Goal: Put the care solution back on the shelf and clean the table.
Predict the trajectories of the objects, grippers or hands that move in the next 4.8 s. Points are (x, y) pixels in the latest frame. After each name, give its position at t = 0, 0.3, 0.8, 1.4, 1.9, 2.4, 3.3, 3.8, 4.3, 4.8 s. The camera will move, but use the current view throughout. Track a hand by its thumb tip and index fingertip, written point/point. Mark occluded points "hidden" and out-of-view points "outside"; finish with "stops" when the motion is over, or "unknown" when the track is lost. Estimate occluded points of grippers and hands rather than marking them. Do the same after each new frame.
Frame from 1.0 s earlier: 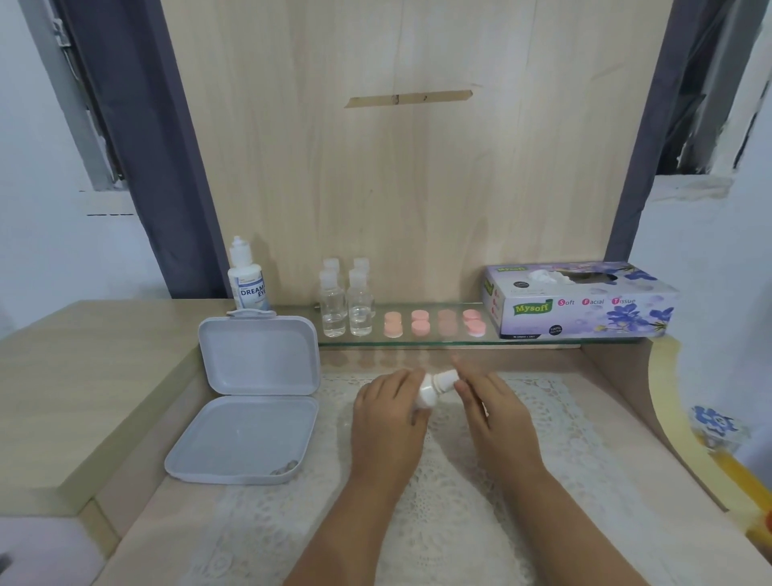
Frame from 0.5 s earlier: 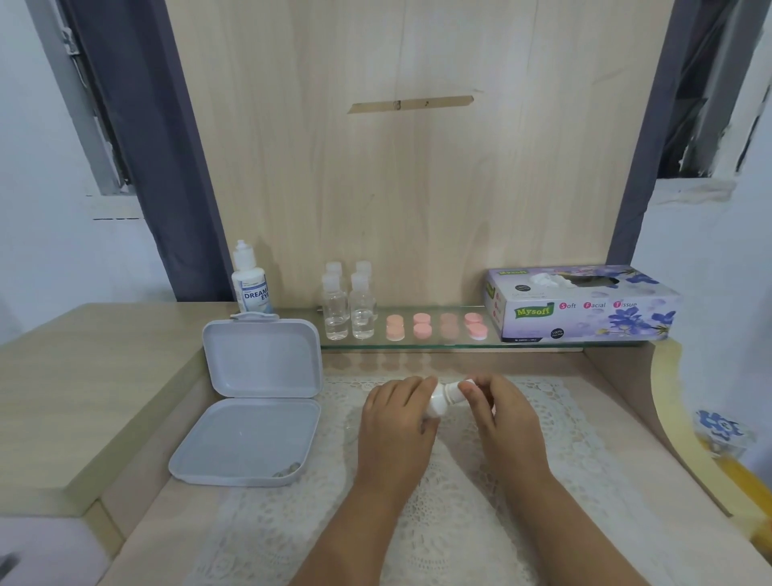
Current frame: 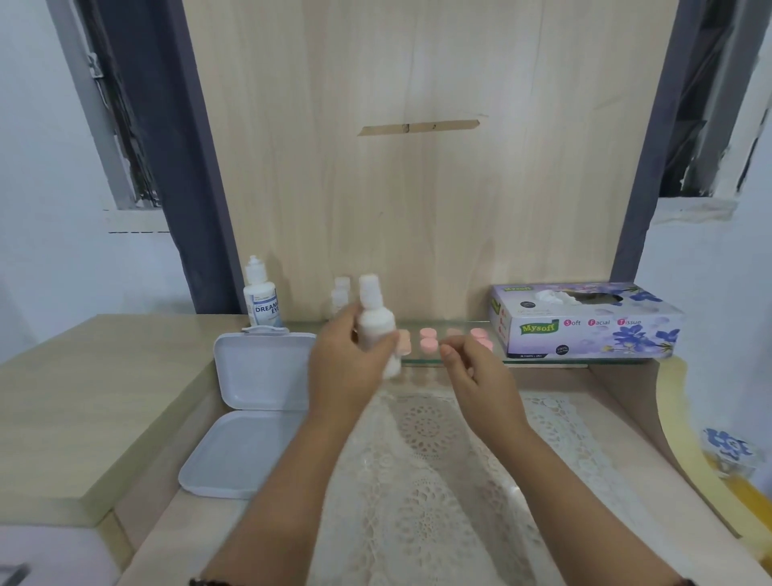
small white care solution bottle: (376, 329) (290, 263) (310, 308) stops
white tissue: (555, 297) (555, 297) (555, 297) (555, 297) (544, 297) (569, 265) (409, 427) (493, 485) (471, 462) (406, 445)
left hand: (395, 331)/(378, 309) (300, 261)/(281, 248) (321, 312)/(301, 301) (317, 285)/(317, 257) (508, 335)/(527, 303) (507, 338)/(526, 305) (386, 412)/(403, 403) (451, 490)/(492, 478) (466, 469)/(462, 428) (392, 453)/(392, 431)
right hand: (445, 347)/(435, 351) (416, 323)/(408, 322) (387, 324)/(364, 286) (459, 310)/(444, 287) (562, 300)/(561, 309) (594, 252)/(581, 255) (499, 406)/(491, 406) (514, 405)/(506, 402) (506, 406)/(498, 405) (507, 406)/(501, 405)

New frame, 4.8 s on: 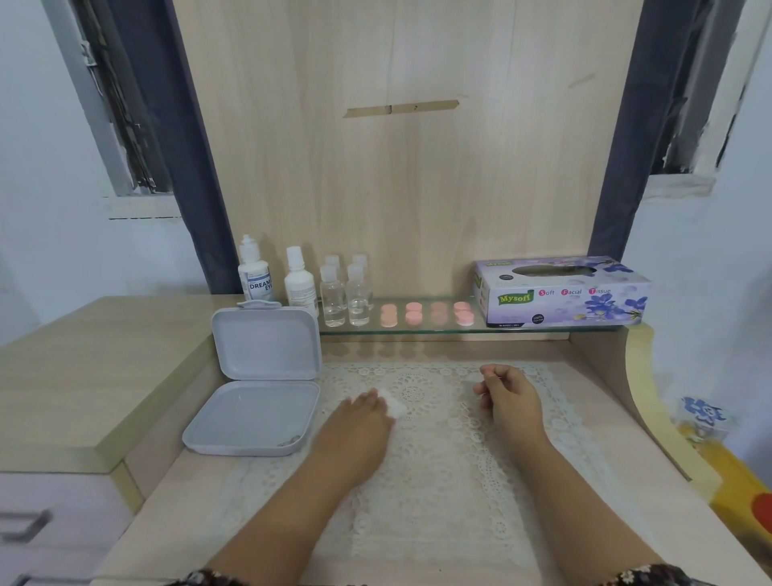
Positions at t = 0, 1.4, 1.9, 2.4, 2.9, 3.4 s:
white tissue: (391, 407) (463, 421) (410, 479) (269, 453) outside outside
left hand: (378, 416)/(380, 398) (436, 423)/(460, 399) (386, 477)/(414, 472) (263, 470)/(274, 466) outside outside
right hand: (486, 372)/(480, 371) (485, 372)/(476, 373) (481, 385)/(470, 380) (293, 427)/(282, 416) (30, 585)/(40, 574) outside

